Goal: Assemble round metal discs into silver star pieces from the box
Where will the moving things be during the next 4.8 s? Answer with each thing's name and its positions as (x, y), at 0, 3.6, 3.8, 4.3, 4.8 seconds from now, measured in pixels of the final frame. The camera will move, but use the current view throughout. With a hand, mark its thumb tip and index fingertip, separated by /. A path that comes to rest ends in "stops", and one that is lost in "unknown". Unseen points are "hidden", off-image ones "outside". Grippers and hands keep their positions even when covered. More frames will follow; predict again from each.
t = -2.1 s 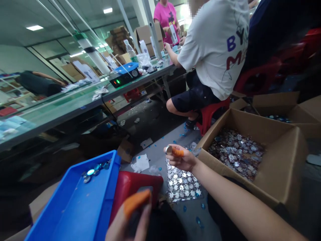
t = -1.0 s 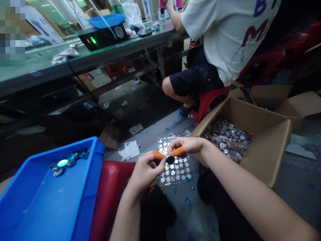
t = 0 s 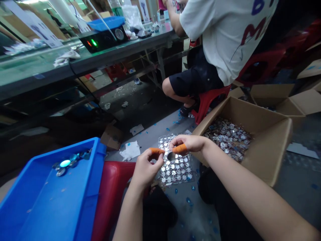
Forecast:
round metal disc: (171, 156) (178, 146) (176, 149) (170, 151) (173, 150)
silver star piece: hidden (215, 128) (189, 140) (173, 147) (175, 146)
left hand: (164, 157)/(165, 155) (180, 150)/(177, 142) (177, 152)/(178, 144) (170, 155)/(173, 147) (174, 155)/(176, 146)
right hand: (174, 153)/(174, 153) (223, 131)/(220, 129) (199, 142)/(194, 141) (178, 149)/(175, 149) (180, 147)/(176, 147)

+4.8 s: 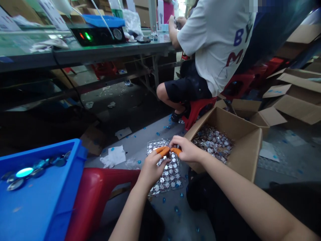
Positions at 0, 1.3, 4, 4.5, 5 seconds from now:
round metal disc with blue film: hidden hidden hidden outside (77, 142)
left hand: (169, 159)/(171, 149) (161, 154)/(163, 149) unknown
right hand: (174, 150)/(171, 150) (167, 153)/(160, 147) (49, 147)/(42, 139) (3, 199)/(13, 196) (77, 157)/(87, 147)

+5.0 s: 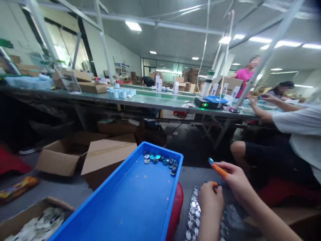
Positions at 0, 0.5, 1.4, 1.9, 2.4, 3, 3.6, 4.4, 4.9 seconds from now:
round metal disc with blue film: (211, 161) (243, 185) (235, 182) stops
left hand: (221, 184)/(219, 182) (242, 187)/(235, 185) (235, 184)/(230, 185) (239, 189)/(235, 192) (235, 187)/(230, 188) (232, 187)/(228, 188) (237, 189)/(231, 192) (238, 186)/(232, 187) (237, 186)/(230, 187)
right hand: (212, 171)/(210, 167) (246, 191)/(243, 187) (240, 190)/(236, 185) (245, 194)/(238, 190) (243, 192)/(238, 188) (242, 193)/(238, 189) (243, 195)/(237, 192) (241, 191)/(238, 188) (241, 193)/(237, 191)

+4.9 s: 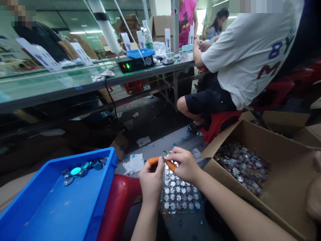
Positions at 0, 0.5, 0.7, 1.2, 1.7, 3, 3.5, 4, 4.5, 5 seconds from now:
round metal disc with blue film: (165, 154) (164, 154) (165, 154) (164, 155) (166, 154) (169, 153) (168, 157) stops
right hand: (168, 161)/(164, 162) (167, 161)/(163, 161) (168, 160)/(164, 160) (168, 161)/(164, 161) (168, 160)/(164, 160) (169, 154)/(170, 155) (168, 158)/(170, 159) (168, 158)/(170, 160) (170, 161)/(171, 162) (168, 159)/(171, 160)

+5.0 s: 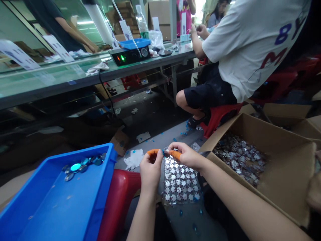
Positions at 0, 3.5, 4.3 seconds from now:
round metal disc with blue film: (166, 153) hidden (175, 147)
right hand: (166, 153)/(169, 154) (179, 161)/(179, 157) (179, 157)/(178, 153)

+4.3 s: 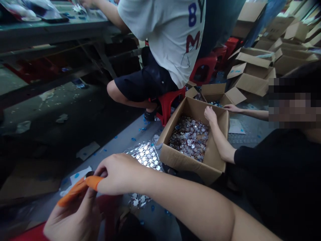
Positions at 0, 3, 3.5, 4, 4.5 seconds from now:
round metal disc with blue film: (90, 175) hidden hidden (106, 179) (63, 192)
silver star piece: hidden hidden (182, 138) (151, 132) (89, 177)
right hand: (92, 191)/(94, 183) (182, 138)/(184, 137) (181, 139)/(183, 140) (156, 140)/(158, 137) (90, 191)/(104, 180)

